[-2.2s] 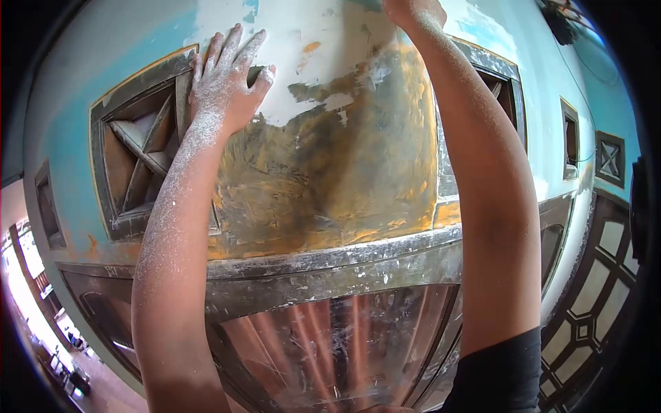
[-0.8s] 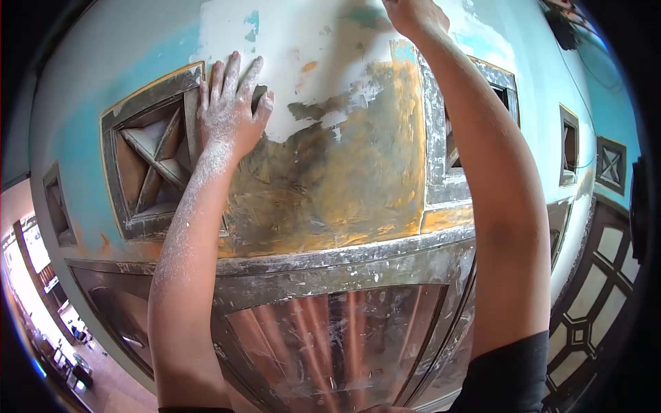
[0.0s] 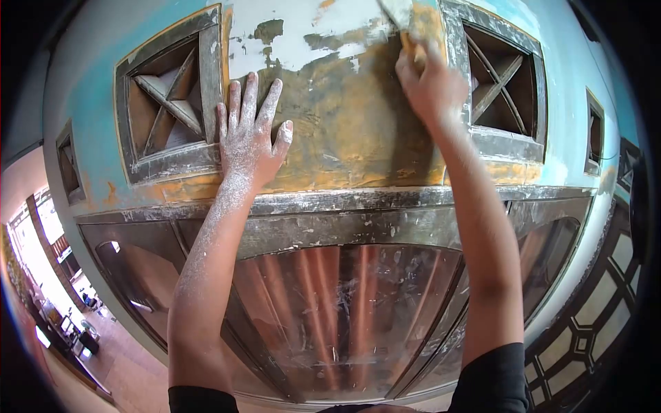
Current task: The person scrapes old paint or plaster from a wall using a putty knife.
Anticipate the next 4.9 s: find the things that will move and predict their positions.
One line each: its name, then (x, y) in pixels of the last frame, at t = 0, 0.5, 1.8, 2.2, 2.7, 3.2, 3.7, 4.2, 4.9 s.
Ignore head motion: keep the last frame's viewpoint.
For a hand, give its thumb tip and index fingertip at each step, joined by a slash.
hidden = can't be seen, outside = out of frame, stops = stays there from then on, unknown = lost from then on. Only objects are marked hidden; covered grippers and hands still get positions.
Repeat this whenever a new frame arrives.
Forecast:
putty knife with yellow handle: (401, 31) (387, 102) (384, 83) (375, 66) (351, 58) (334, 33) (318, 36) (318, 38) (322, 43)
left hand: (282, 123)/(277, 82) (287, 159)/(280, 115) (295, 81)/(280, 38) (297, 63)/(279, 24) (284, 63)/(251, 30) (290, 73)/(257, 36) (295, 95)/(272, 52) (291, 98)/(272, 56) unknown
right hand: (403, 59)/(415, 41) (391, 140)/(398, 114) (387, 118)/(397, 94) (375, 99)/(387, 77) (365, 90)/(369, 65) (342, 59)/(352, 38) (325, 62)/(332, 37) (327, 66)/(334, 45) (336, 74)/(340, 47)

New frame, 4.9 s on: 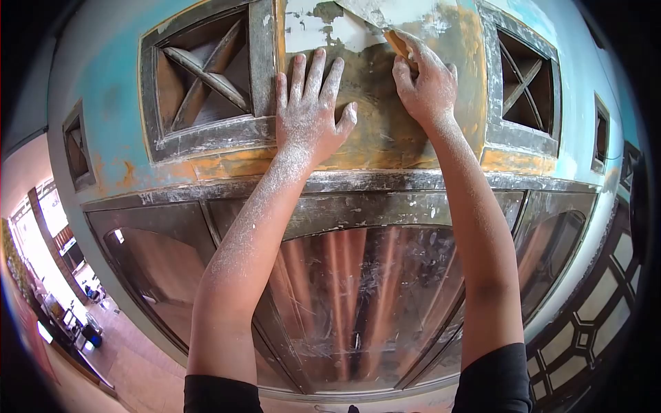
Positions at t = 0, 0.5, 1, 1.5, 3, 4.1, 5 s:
putty knife with yellow handle: (384, 30) (382, 31) (384, 8) (379, 10) (376, 9) (294, 12) outside
right hand: (396, 60)/(400, 36) (391, 60)/(397, 45) (387, 36)/(399, 23) (380, 39)/(390, 25) (382, 39)/(394, 24) (421, 73)/(426, 43) (432, 82)/(435, 53)

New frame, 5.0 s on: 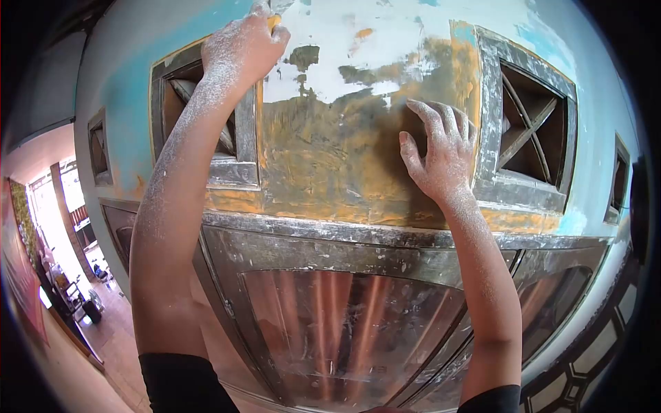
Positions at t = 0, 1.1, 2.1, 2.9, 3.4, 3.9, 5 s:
putty knife with yellow handle: (275, 13) outside hidden hidden hidden hidden (429, 76)
left hand: (277, 28)/(260, 7) outside outside outside outside outside (422, 107)/(409, 83)
right hand: (407, 135)/(412, 102) (402, 78)/(410, 40) unknown

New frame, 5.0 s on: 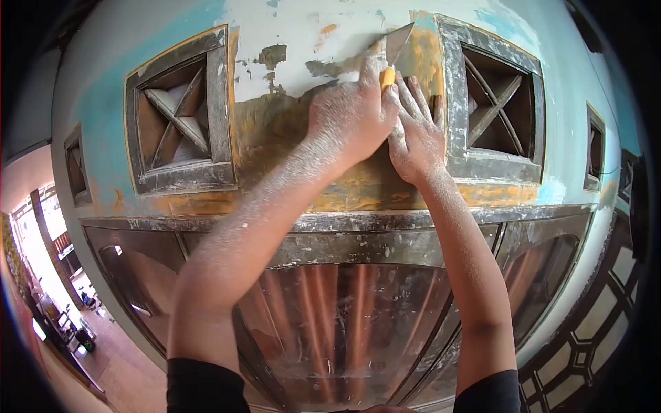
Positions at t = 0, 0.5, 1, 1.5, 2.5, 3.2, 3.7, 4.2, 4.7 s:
putty knife with yellow handle: (391, 62) (435, 78) (461, 75) (485, 57) (512, 52) (517, 49) (512, 48) (514, 49) (509, 46)
left hand: (387, 91)/(373, 70) (411, 108)/(404, 100) (414, 122)/(411, 103) (389, 72)/(393, 36) (388, 72)/(393, 36) unknown
right hand: (385, 117)/(387, 84) (411, 119)/(404, 115) (433, 100)/(424, 98) (500, 85)/(494, 68) (526, 68)/(526, 61) (534, 66)/(530, 56) (531, 66)/(526, 52) (533, 64)/(528, 53) (527, 64)/(522, 52)

